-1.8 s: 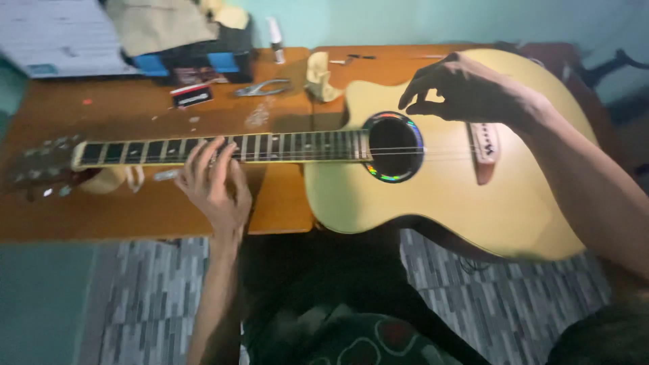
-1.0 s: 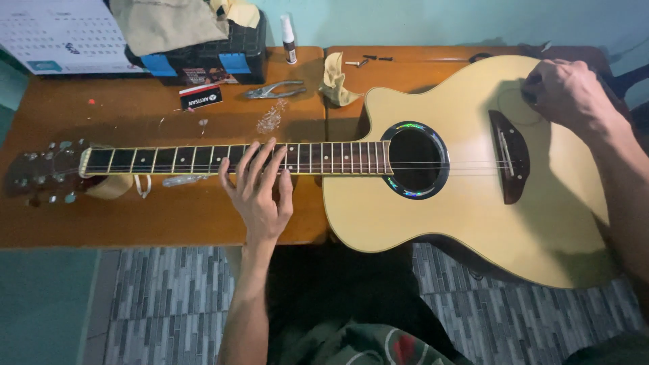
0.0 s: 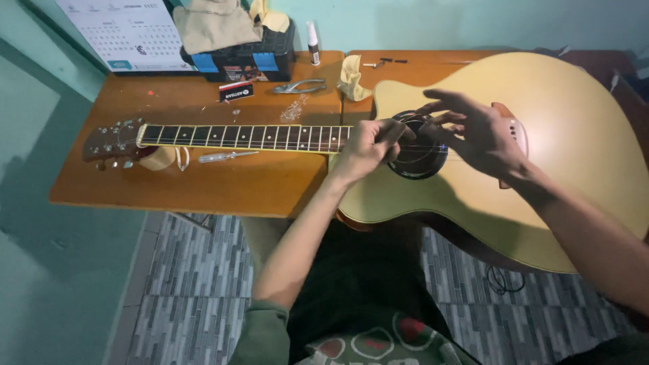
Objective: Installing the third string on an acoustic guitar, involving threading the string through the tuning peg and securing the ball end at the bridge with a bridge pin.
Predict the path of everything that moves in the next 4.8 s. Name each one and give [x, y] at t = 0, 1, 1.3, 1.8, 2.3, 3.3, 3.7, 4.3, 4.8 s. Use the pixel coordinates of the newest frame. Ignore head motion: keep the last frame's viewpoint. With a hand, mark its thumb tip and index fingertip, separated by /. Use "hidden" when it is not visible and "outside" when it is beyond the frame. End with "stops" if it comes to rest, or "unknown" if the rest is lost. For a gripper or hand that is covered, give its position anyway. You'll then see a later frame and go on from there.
coiled guitar string: [418, 135] [423, 109] [422, 113] [419, 113] [421, 124] [412, 111] [413, 115] [417, 117] [411, 113]
left hand: [403, 126]/[412, 135] [402, 101]/[409, 111] [402, 103]/[411, 113] [404, 100]/[411, 114] [411, 103]/[416, 121] [394, 87]/[404, 116] [396, 91]/[400, 121] [403, 98]/[399, 125] [405, 99]/[410, 115]
right hand: [430, 129]/[427, 91] [461, 101]/[459, 72] [452, 99]/[452, 89] [437, 121]/[427, 117] [440, 111]/[430, 103] [457, 98]/[440, 87] [438, 115]/[435, 92] [439, 127]/[436, 72] [455, 95]/[446, 81]

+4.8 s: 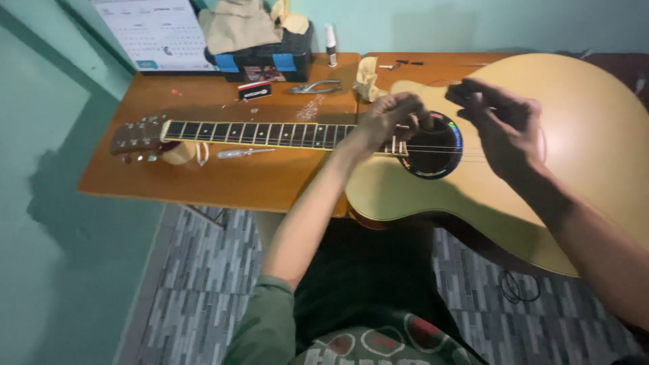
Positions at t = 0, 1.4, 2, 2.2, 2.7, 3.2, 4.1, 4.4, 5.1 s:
coiled guitar string: [428, 114] [434, 116] [437, 124] [441, 113] [418, 94] [424, 109] [418, 98] [427, 90] [459, 104]
left hand: [422, 100]/[427, 116] [423, 97]/[420, 126] [425, 104]/[426, 123] [428, 109]/[434, 122] [403, 77]/[410, 93] [413, 90]/[423, 99] [407, 87]/[417, 96] [407, 87]/[418, 93] [432, 94]/[455, 121]
right hand: [473, 97]/[464, 83] [457, 100]/[456, 96] [446, 112]/[444, 109] [465, 101]/[457, 96] [466, 76]/[454, 73] [447, 101]/[447, 72] [465, 85]/[455, 89] [476, 92]/[456, 80] [487, 93]/[483, 57]

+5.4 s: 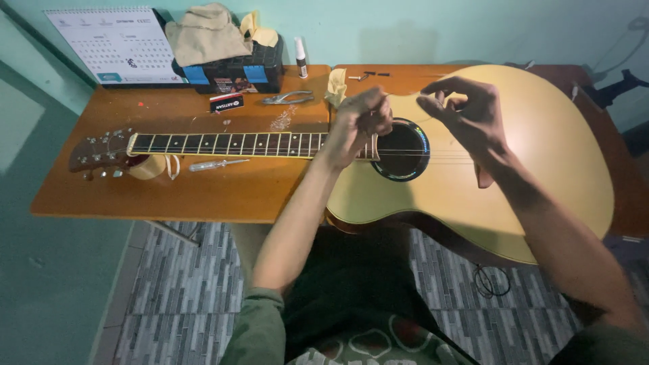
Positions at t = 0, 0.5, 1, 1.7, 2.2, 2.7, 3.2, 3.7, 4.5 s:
coiled guitar string: [408, 109] [402, 107] [410, 112] [412, 117] [403, 89] [376, 91] [374, 98] [377, 107] [381, 108]
left hand: [378, 91]/[383, 107] [377, 91]/[388, 104] [389, 94]/[403, 106] [395, 97]/[410, 110] [384, 81]/[393, 82] [357, 84]/[366, 85] [356, 90]/[366, 87] [360, 91]/[373, 98] [370, 98]/[372, 96]
right hand: [420, 101]/[426, 88] [441, 85]/[435, 80] [415, 115]/[414, 112] [414, 110]/[409, 93] [435, 66]/[426, 65] [412, 66]/[407, 69] [406, 77]/[401, 80] [393, 83]/[387, 85] [392, 89]/[385, 89]

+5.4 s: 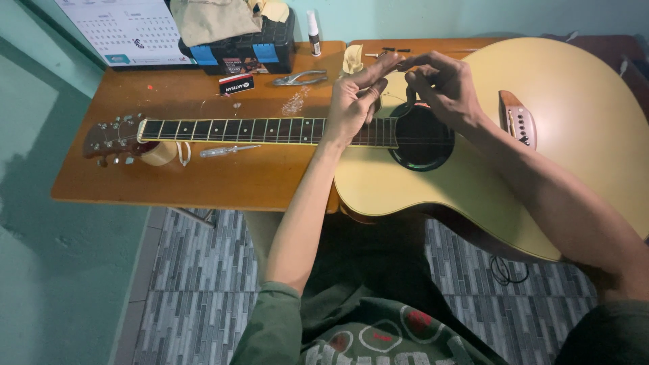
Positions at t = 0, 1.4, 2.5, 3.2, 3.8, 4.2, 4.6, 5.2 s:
coiled guitar string: [399, 93] [394, 99] [393, 88] [382, 83] [389, 84] [393, 80] [394, 82] [390, 92]
left hand: [388, 81]/[394, 56] [364, 103]/[362, 75] [393, 92]/[400, 83] [369, 64]/[381, 67] [374, 65]/[388, 73] [379, 71]/[395, 77] [385, 74]/[396, 54] [388, 72]/[385, 77]
right hand: [409, 74]/[401, 70] [409, 87]/[400, 80] [412, 74]/[424, 25] [426, 55]/[426, 62] [428, 55]/[425, 56] [429, 55]/[421, 62] [419, 74]/[411, 49] [466, 64]/[444, 58]

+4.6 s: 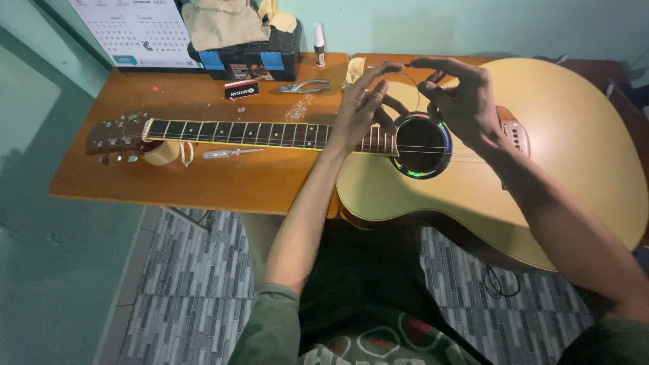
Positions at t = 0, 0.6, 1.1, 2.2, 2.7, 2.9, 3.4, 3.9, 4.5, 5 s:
coiled guitar string: [398, 93] [393, 103] [404, 115] [400, 100] [403, 104] [401, 104] [401, 101] [405, 106] stops
left hand: [390, 86]/[400, 68] [392, 84]/[388, 88] [400, 96]/[407, 94] [383, 80]/[392, 99] [386, 85]/[394, 105] [386, 86]/[395, 107] [385, 82]/[393, 106] [388, 88]/[396, 112] [384, 87]/[392, 112] [384, 85]/[395, 106]
right hand: [421, 87]/[414, 64] [465, 80]/[445, 73] [421, 90]/[422, 79] [422, 86]/[417, 84] [417, 100]/[417, 77] [428, 112]/[418, 98] [512, 24]/[514, 44] [448, 68]/[429, 72] [444, 78]/[425, 74] [418, 92]/[419, 84]

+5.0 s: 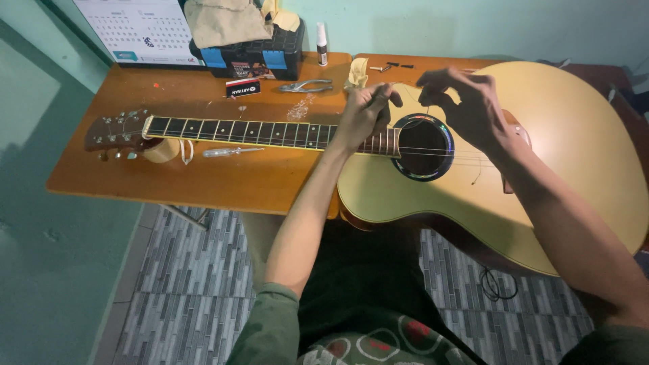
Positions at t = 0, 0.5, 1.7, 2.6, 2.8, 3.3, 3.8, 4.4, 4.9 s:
coiled guitar string: [406, 107] [410, 107] [414, 114] [401, 91] [403, 91] [405, 101] [407, 104] [404, 98] [412, 109]
left hand: [388, 86]/[399, 106] [394, 88]/[398, 111] [406, 101]/[410, 121] [380, 76]/[375, 104] [381, 78]/[374, 107] [385, 77]/[381, 107] [388, 81]/[385, 111] [386, 79]/[382, 112] [401, 92]/[397, 120]
right hand: [422, 93]/[423, 85] [478, 92]/[446, 70] [424, 103]/[427, 101] [437, 77]/[432, 81] [438, 73]/[433, 77] [421, 95]/[424, 92] [488, 84]/[461, 70] [446, 87]/[459, 71] [455, 105]/[460, 85]

